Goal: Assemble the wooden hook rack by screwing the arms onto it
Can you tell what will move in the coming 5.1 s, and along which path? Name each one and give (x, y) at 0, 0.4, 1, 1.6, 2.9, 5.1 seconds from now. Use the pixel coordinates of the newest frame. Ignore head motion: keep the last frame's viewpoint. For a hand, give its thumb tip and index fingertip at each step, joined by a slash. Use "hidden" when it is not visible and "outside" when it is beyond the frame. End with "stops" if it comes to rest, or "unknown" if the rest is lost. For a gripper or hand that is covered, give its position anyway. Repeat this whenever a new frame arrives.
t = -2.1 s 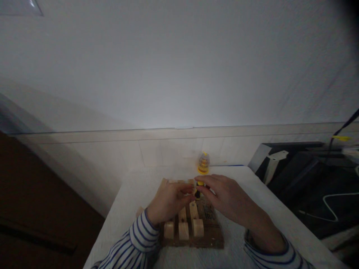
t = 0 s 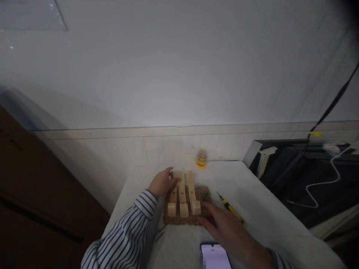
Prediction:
brown rack base with three wooden hooks: (187, 202) (187, 202) (187, 199) (189, 198) (190, 195) (188, 190)
left hand: (179, 178)/(173, 168) (179, 177)/(177, 171) (171, 178)/(169, 181) (172, 190)/(171, 194) (176, 187)/(177, 185) unknown
right hand: (202, 218)/(198, 210) (193, 212)/(193, 212) (205, 197)/(201, 196) (203, 189)/(195, 188) (200, 181)/(195, 176) (198, 173)/(193, 176)

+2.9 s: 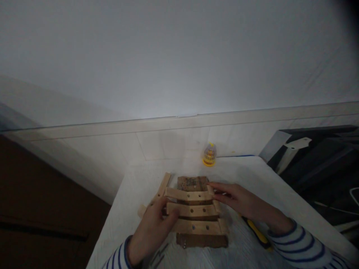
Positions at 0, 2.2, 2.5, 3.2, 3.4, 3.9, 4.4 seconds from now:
brown rack base with three wooden hooks: (197, 211) (193, 196) stops
right hand: (213, 196)/(204, 185) (209, 186)/(202, 188) (210, 187)/(202, 185) (212, 188)/(203, 171) (214, 190)/(205, 171) (212, 193)/(205, 173) (212, 190)/(204, 175)

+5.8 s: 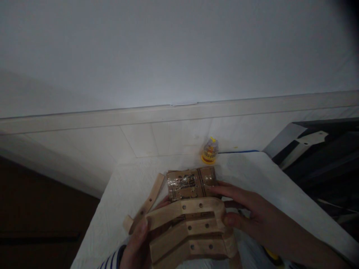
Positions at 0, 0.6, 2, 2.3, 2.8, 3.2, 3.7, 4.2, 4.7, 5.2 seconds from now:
left hand: (147, 216)/(171, 200) (145, 217)/(169, 201) (151, 213)/(172, 200) (154, 205)/(179, 203) (156, 202)/(173, 204) (158, 203)/(171, 204) (151, 219)/(169, 214) outside outside outside
right hand: (220, 213)/(207, 190) (219, 228)/(205, 194) (214, 208)/(202, 201) (211, 203)/(202, 201) (210, 200)/(201, 196) (210, 200)/(202, 200) (215, 214)/(204, 204) outside outside outside

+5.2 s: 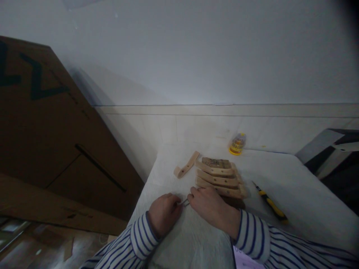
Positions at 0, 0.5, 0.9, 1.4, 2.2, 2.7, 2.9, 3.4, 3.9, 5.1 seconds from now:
metal screw: hidden (186, 201) (192, 200) (210, 195) (227, 163) (226, 164) hidden hidden hidden (226, 167)
left hand: (178, 207)/(181, 206) (178, 204)/(182, 199) (190, 204)/(193, 203) (209, 194)/(210, 195) (228, 160)/(228, 162) (227, 161)/(229, 162) unknown
right hand: (193, 200)/(192, 202) (195, 200)/(192, 203) (198, 205)/(195, 208) (231, 195)/(225, 196) (247, 180)/(241, 169) (247, 179)/(240, 168) (247, 179)/(240, 168) (246, 178)/(239, 168) (246, 179)/(240, 168) (236, 158)/(229, 157)

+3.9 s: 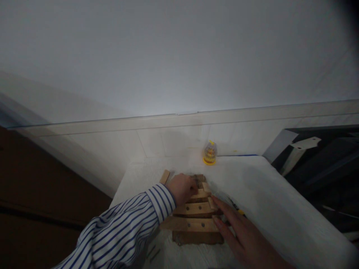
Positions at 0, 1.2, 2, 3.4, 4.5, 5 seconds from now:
brown rack base with three wooden hooks: (194, 208) (194, 208) (194, 208) (194, 207) (195, 200) (194, 194)
left hand: (194, 192)/(197, 196) (190, 197)/(188, 198) (188, 198)/(188, 198) outside/(179, 255) (177, 229)/(173, 212) (195, 250)/(184, 202)
right hand: (216, 220)/(210, 199) (201, 190)/(195, 187) (201, 190)/(197, 193) (200, 178)/(197, 176) (228, 198)/(222, 197) (229, 199)/(223, 195)

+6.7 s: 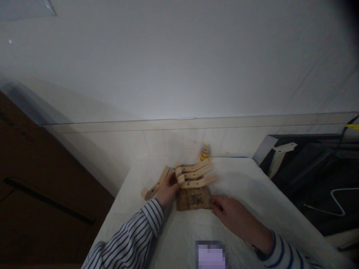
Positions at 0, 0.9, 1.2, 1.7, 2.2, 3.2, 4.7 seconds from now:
yellow and black screwdriver: hidden (231, 222) (218, 187) (192, 169) stops
left hand: (182, 185)/(182, 171) (186, 201)/(180, 176) (184, 196)/(176, 175) (183, 190)/(182, 174) (185, 187)/(186, 171) (186, 185)/(187, 180) (188, 180)/(187, 174)
right hand: (212, 205)/(209, 207) (232, 227)/(231, 230) (213, 188)/(215, 186) (189, 170)/(191, 171) (187, 168)/(190, 170) (187, 169)/(189, 170) (186, 170)/(191, 174)

